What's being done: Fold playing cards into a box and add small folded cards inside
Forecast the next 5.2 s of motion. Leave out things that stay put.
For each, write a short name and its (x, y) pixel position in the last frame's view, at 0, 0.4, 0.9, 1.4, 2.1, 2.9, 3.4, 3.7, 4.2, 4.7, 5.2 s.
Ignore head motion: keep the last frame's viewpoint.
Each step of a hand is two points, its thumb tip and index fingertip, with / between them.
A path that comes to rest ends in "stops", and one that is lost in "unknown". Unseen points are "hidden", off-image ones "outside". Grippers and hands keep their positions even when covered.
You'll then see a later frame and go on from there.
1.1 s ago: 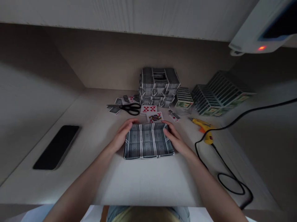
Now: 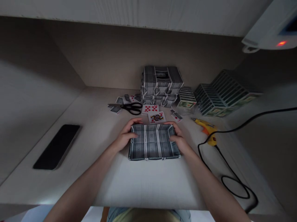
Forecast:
open box made of playing cards: (154, 142) (156, 136) (159, 136) (160, 136) (150, 141) (153, 145) (153, 140) (155, 137) (157, 138) stops
left hand: (137, 135)/(141, 120) (137, 156)/(139, 118) (144, 153)/(148, 127) (145, 154)/(149, 127) (131, 123)/(133, 112) (136, 123)/(138, 115) (131, 127)/(134, 119) (130, 122)/(133, 114) (138, 125)/(141, 119) (140, 132)/(140, 130) (136, 130)/(139, 124)
right hand: (170, 139)/(166, 125) (179, 126)/(177, 117) (173, 129)/(174, 120) (175, 131)/(173, 121) (168, 130)/(164, 122) (169, 128)/(164, 124) (177, 125)/(177, 125) (178, 125)/(178, 124) (178, 125)/(175, 124) (181, 123)/(178, 122) (179, 122)/(174, 117)

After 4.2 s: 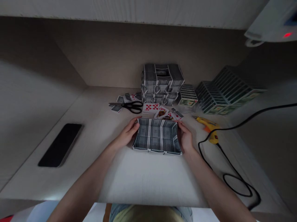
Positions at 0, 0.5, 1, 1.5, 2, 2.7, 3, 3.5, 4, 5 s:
open box made of playing cards: (158, 136) (160, 137) (158, 137) (154, 142) (153, 143) (157, 139) (157, 140) (156, 138) (154, 140) (147, 140)
left hand: (139, 124)/(142, 118) (141, 130)/(141, 128) (136, 128)/(139, 123) (136, 136)/(139, 121) (135, 132)/(137, 121) (143, 137)/(137, 117) (143, 141)/(140, 119) (140, 139)/(139, 118) (136, 137)/(139, 121) (128, 119)/(134, 116)
right hand: (179, 123)/(176, 122) (182, 121)/(179, 120) (180, 120)/(175, 115) (177, 127)/(174, 115) (172, 131)/(172, 115) (171, 132)/(174, 118) (169, 134)/(171, 119) (171, 136)/(167, 124) (168, 137)/(171, 121) (171, 129)/(167, 133)

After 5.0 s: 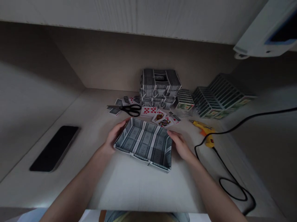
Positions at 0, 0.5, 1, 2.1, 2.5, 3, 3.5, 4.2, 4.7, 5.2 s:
open box made of playing cards: (145, 144) (150, 124) (142, 121) (146, 126) (143, 123) (152, 137) (154, 142) (151, 136) (150, 132) (145, 126)
left hand: (126, 122)/(133, 119) (136, 129)/(133, 118) (137, 129)/(128, 117) (137, 128)/(135, 121) (136, 128)/(130, 119) (142, 137)/(135, 118) (145, 139)/(141, 121) (140, 132)/(138, 121) (126, 121)/(134, 118) (129, 124)/(127, 117)
right hand: (168, 132)/(164, 136) (163, 136)/(160, 126) (157, 146)/(153, 137) (151, 148)/(151, 143) (161, 135)/(160, 137) (163, 137)/(171, 119) (165, 134)/(174, 121) (164, 134)/(168, 122) (172, 127)/(171, 128) (173, 127)/(162, 132)

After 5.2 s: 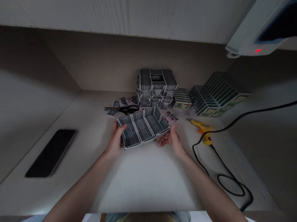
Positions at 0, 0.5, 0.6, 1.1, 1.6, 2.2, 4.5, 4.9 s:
open box made of playing cards: (143, 127) (122, 118) (126, 120) (138, 144) (138, 142) (137, 150) stops
black scissors: (124, 109) (124, 109) (124, 109) (124, 109) (124, 109) (124, 109) hidden (122, 118)
bunch of playing card scraps: (122, 102) (122, 102) (122, 102) (122, 102) (122, 102) (122, 102) (127, 130) (135, 149)
red face playing card: hidden (160, 122) (160, 122) (162, 123) (160, 122) (158, 125) (154, 124) (154, 124)
left hand: (127, 125)/(125, 118) (107, 119)/(112, 115) (109, 119)/(113, 117) (123, 130)/(126, 123) (120, 134)/(126, 123) (118, 119)/(116, 115) (139, 118)/(136, 117) (124, 107)/(112, 100)
right hand: (171, 127)/(160, 133) (157, 133)/(163, 121) (158, 132)/(164, 122) (163, 132)/(168, 121) (159, 131)/(166, 115) (156, 127)/(163, 118) (175, 121)/(176, 115) (175, 120)/(174, 117)

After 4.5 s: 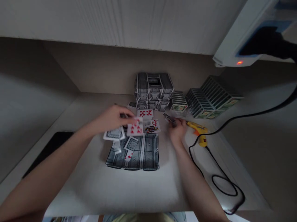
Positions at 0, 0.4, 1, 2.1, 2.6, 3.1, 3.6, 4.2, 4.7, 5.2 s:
black scissors: hidden (120, 120) (107, 124) (107, 121) stops
bunch of playing card scraps: (124, 133) (138, 173) stops
cut gray-backed card piece: (132, 105) (132, 105) (132, 105) (126, 113) (131, 143) (144, 159) stops
cut card piece with white tab: (170, 119) (169, 119) (168, 119) (170, 119) (164, 125) (151, 169) stops
red face playing card: (152, 126) (152, 126) (152, 126) (152, 126) (152, 126) (152, 126) (154, 129) (154, 123) (150, 124) (148, 122)
left hand: (136, 121)/(134, 120) (122, 109)/(110, 103) (113, 115)/(106, 108) (122, 112)/(124, 110) (128, 135)/(132, 134) (123, 128)/(124, 128) (145, 133)/(145, 141) (155, 138)/(153, 116) (152, 136)/(150, 113) (151, 129)/(149, 115)
right hand: (172, 123)/(173, 118) (172, 122)/(171, 119) (171, 122)/(171, 119) (171, 120)/(171, 120) (168, 127)/(165, 125) (160, 128)/(159, 124) (153, 133)/(157, 127) (154, 124)/(154, 124) (153, 124)/(152, 129) (154, 123)/(151, 120)

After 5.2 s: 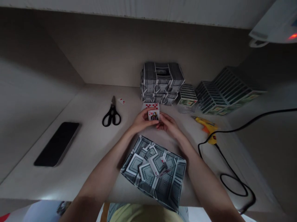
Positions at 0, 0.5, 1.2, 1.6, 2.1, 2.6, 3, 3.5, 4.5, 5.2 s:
left hand: (158, 123)/(156, 109) (155, 118)/(155, 111) (156, 118)/(155, 112) (155, 118)/(155, 112) (155, 117)/(154, 115) (157, 119)/(157, 115) (155, 115)/(154, 116) (156, 117)/(156, 117) (156, 117)/(155, 120) (156, 117)/(155, 119)
right hand: (161, 117)/(157, 114) (157, 119)/(158, 115) (155, 120)/(158, 115) (159, 117)/(161, 115) (159, 117)/(161, 116) (160, 116)/(161, 115) (154, 121)/(155, 121) (155, 118)/(157, 121) stops

